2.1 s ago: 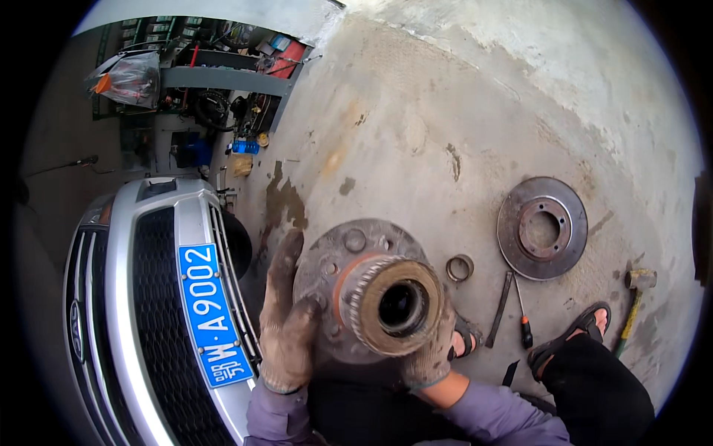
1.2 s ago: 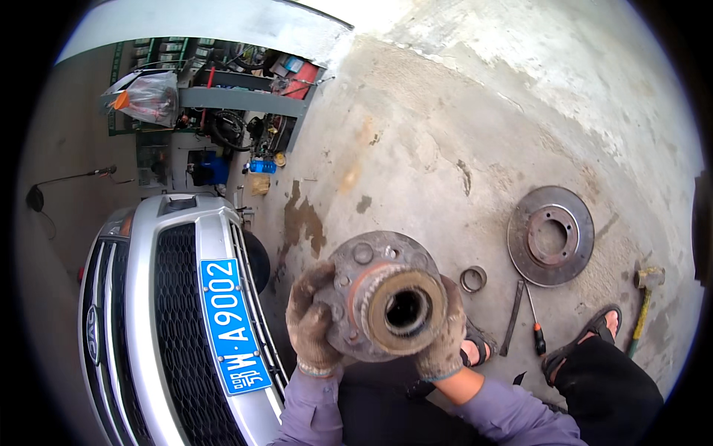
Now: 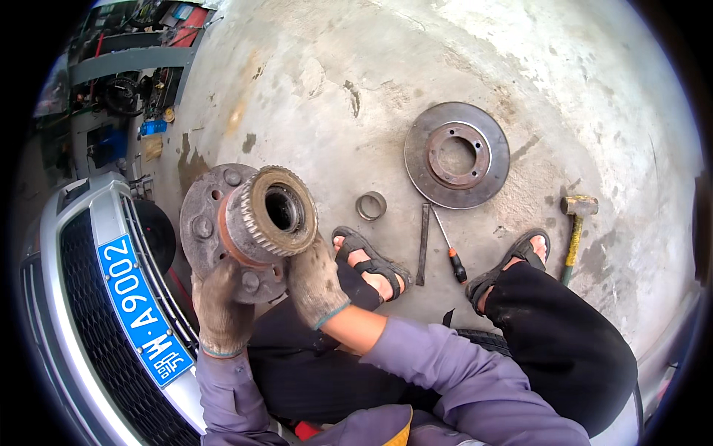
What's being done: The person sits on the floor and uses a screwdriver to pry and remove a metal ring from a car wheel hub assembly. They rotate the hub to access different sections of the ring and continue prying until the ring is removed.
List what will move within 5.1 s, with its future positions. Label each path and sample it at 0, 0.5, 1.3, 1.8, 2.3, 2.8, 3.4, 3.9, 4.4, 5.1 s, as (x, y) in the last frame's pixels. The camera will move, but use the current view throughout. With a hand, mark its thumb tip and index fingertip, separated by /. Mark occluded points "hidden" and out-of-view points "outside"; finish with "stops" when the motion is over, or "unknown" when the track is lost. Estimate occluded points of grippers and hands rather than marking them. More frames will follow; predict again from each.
metal wheel hub with toothed ring: (252, 226) (159, 268) (189, 336) (232, 348) (254, 321) (266, 307) (251, 311) (247, 305) (256, 313) (250, 311)
flathead screwdriver with black and orange handle: (449, 246) (422, 282) (282, 421) outside outside (504, 411) (473, 397) (496, 351) (487, 411) (515, 348)
left hand: (223, 261)/(225, 228) (164, 319)/(168, 278) (174, 374)/(178, 306) (193, 385)/(219, 298) (238, 378)/(236, 283) (243, 353)/(248, 278) (220, 353)/(236, 278) (213, 358)/(221, 278) (241, 372)/(229, 282) (220, 367)/(219, 283)
right hand: (287, 254)/(282, 228) (457, 235)/(459, 227) (387, 385)/(276, 354) (386, 404)/(290, 354) (404, 387)/(366, 345) (372, 387)/(362, 356) (368, 397)/(363, 374) (386, 327)/(378, 313) (378, 385)/(367, 367) (382, 333)/(388, 320)

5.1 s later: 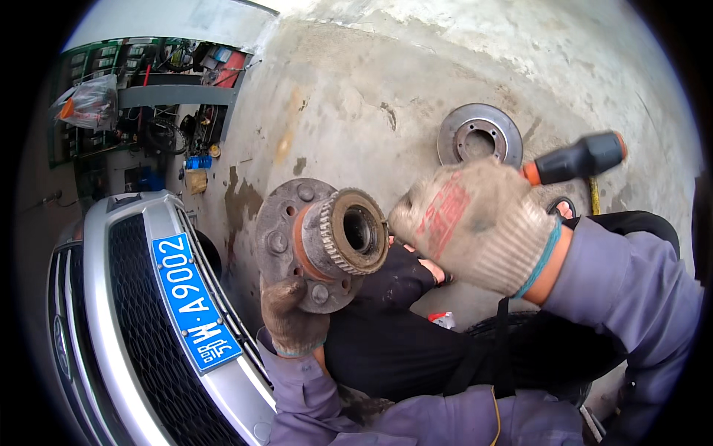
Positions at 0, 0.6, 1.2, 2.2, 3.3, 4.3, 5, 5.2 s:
metal wheel hub with toothed ring: (325, 240) (331, 238) (330, 245) (311, 253) (310, 238) (306, 251) (297, 247) (295, 242)
flathead screwdriver with black and orange handle: (513, 182) (503, 195) (427, 288) (458, 215) (470, 219) (468, 256) (491, 148) (439, 182)
left hand: (293, 285)/(299, 226) (316, 284)/(309, 223) (326, 299)/(291, 226) (245, 294)/(317, 220) (235, 274)/(297, 214) (267, 297)/(304, 222) (216, 293)/(264, 225) (217, 294)/(270, 212)
right hand: (431, 242)/(433, 227) (392, 217)/(411, 199) (432, 292)/(414, 284) (422, 218)/(414, 210) (418, 253)/(399, 225) (411, 272)/(410, 254) (413, 88)/(426, 105) (404, 197)/(385, 178)

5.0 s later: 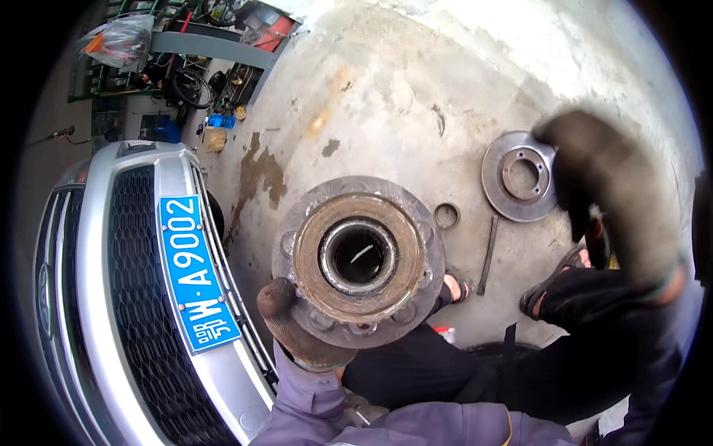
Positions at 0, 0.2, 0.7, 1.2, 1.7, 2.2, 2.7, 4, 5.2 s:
metal wheel hub with toothed ring: (358, 259) (364, 257) (379, 274) (389, 279) (392, 272) (373, 257) (356, 267) (375, 262) (373, 259)
flathead screwdriver with black and orange handle: (590, 217) (551, 242) (570, 250) (579, 281) (580, 260) (585, 204) (529, 217) (533, 245) (513, 270)
left hand: (247, 295)/(320, 224) (253, 302)/(334, 212) (334, 331)/(352, 239) (333, 343)/(344, 254) (352, 326)/(357, 239) (304, 285)/(359, 224) (295, 306)/(354, 234) (363, 315)/(344, 241) (362, 306)/(347, 234)
right hand: (545, 133)/(536, 146) (512, 245)/(497, 219) (523, 297)/(509, 256) (523, 317)/(502, 292) (547, 288)/(535, 260) (562, 128)/(548, 135) (499, 203)/(497, 227) (552, 272)/(530, 221) (537, 290)/(486, 256)

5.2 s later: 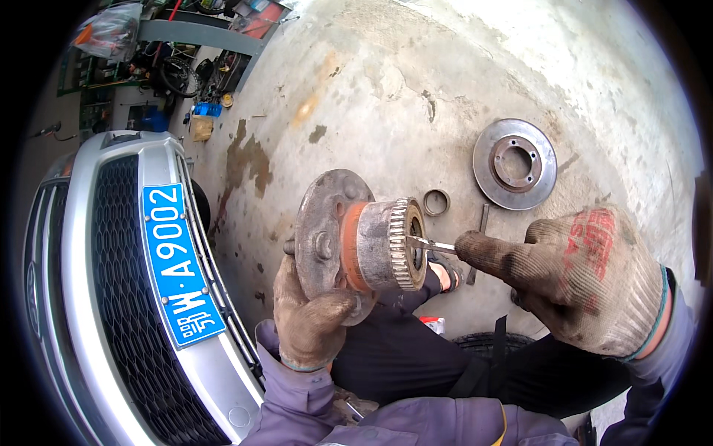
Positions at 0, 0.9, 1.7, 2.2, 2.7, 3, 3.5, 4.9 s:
metal wheel hub with toothed ring: (360, 245) (342, 245) (353, 244) (349, 242) (356, 239) (364, 235) (396, 242) (380, 255)
flathead screwdriver with black and orange handle: (513, 259) (514, 261) (509, 227) (512, 245) (519, 284) (504, 261) (540, 213) (469, 286)
left hand: (348, 297)/(331, 220) (318, 303)/(300, 211) (308, 298)/(319, 212) (305, 287)/(315, 220) (332, 278)/(326, 218) (382, 293)/(339, 210) (423, 299)/(378, 210) (361, 298)/(347, 219)
right hand: (537, 280)/(483, 242) (512, 294)/(497, 266) (524, 251)/(479, 202) (515, 261)/(464, 227) (499, 299)/(458, 256) (500, 267)/(490, 246) (494, 217)/(485, 205) (462, 286)/(465, 277)

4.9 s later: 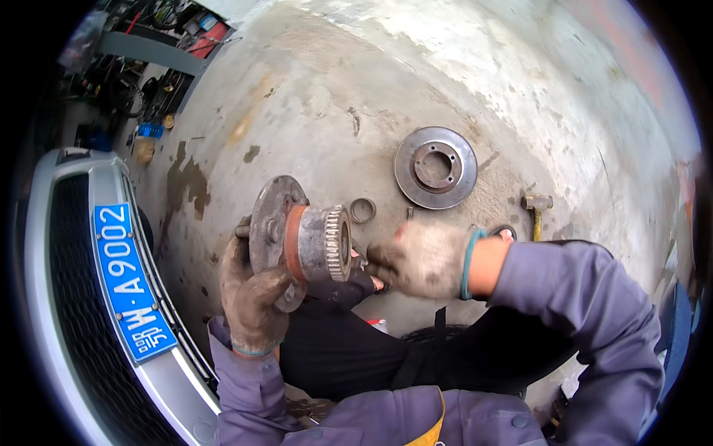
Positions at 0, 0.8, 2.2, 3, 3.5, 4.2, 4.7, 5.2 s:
metal wheel hub with toothed ring: (301, 242) (300, 238) (305, 262) (323, 249) (307, 257) (324, 253) (316, 252) (323, 253)
flathead screwdriver with black and orange handle: (390, 271) (387, 240) (409, 246) (411, 224) (410, 240) (411, 254) (417, 244) (421, 267)
left hand: (286, 275)/(273, 217) (281, 261)/(273, 207) (234, 294)/(301, 219) (273, 279)/(312, 222) (260, 285)/(291, 223) (289, 284)/(310, 223) (266, 287)/(299, 224) (267, 284)/(309, 225)
right hand: (382, 271)/(386, 264) (372, 250)/(378, 240) (392, 240)/(375, 235) (397, 220)/(382, 209) (409, 250)/(364, 216) (381, 244)/(377, 214) (377, 264)/(366, 209) (403, 222)/(373, 215)

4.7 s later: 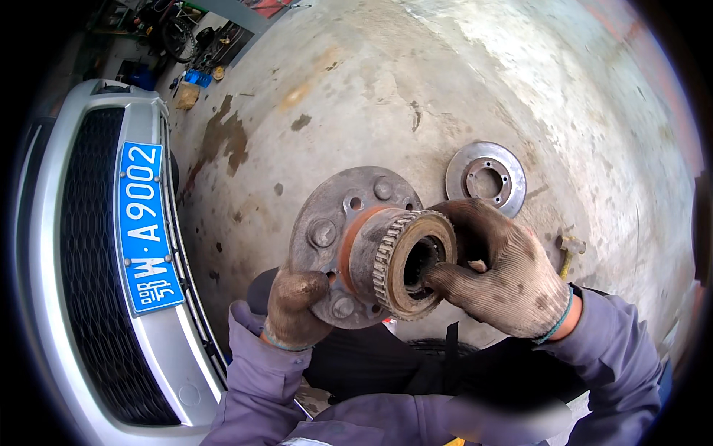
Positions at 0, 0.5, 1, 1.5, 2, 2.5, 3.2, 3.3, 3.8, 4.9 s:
metal wheel hub with toothed ring: (373, 252) (380, 254) (366, 247) (274, 238) (347, 266) (408, 219) (409, 257) (405, 257) (403, 258) (396, 299)
flathead screwdriver with black and orange handle: (479, 270) (479, 294) (505, 291) (503, 186) (467, 232) (474, 253) (534, 365) (532, 374) (511, 430) (478, 319)
left hand: (316, 281)/(357, 215) (316, 277)/(366, 218) (290, 260)/(348, 205) (211, 267)/(229, 212) (251, 292)/(317, 230) (445, 255)/(436, 220) (390, 233)/(435, 194) (377, 236)/(423, 196) (358, 233)/(413, 201) (342, 243)/(404, 229)
right hand: (436, 280)/(435, 219) (476, 246)/(442, 228) (476, 211)/(448, 199) (482, 196)/(467, 189) (426, 266)/(409, 233) (455, 256)/(444, 264) (561, 424)/(530, 368) (556, 435)/(527, 368) outside/(498, 392) (453, 346)/(439, 300)

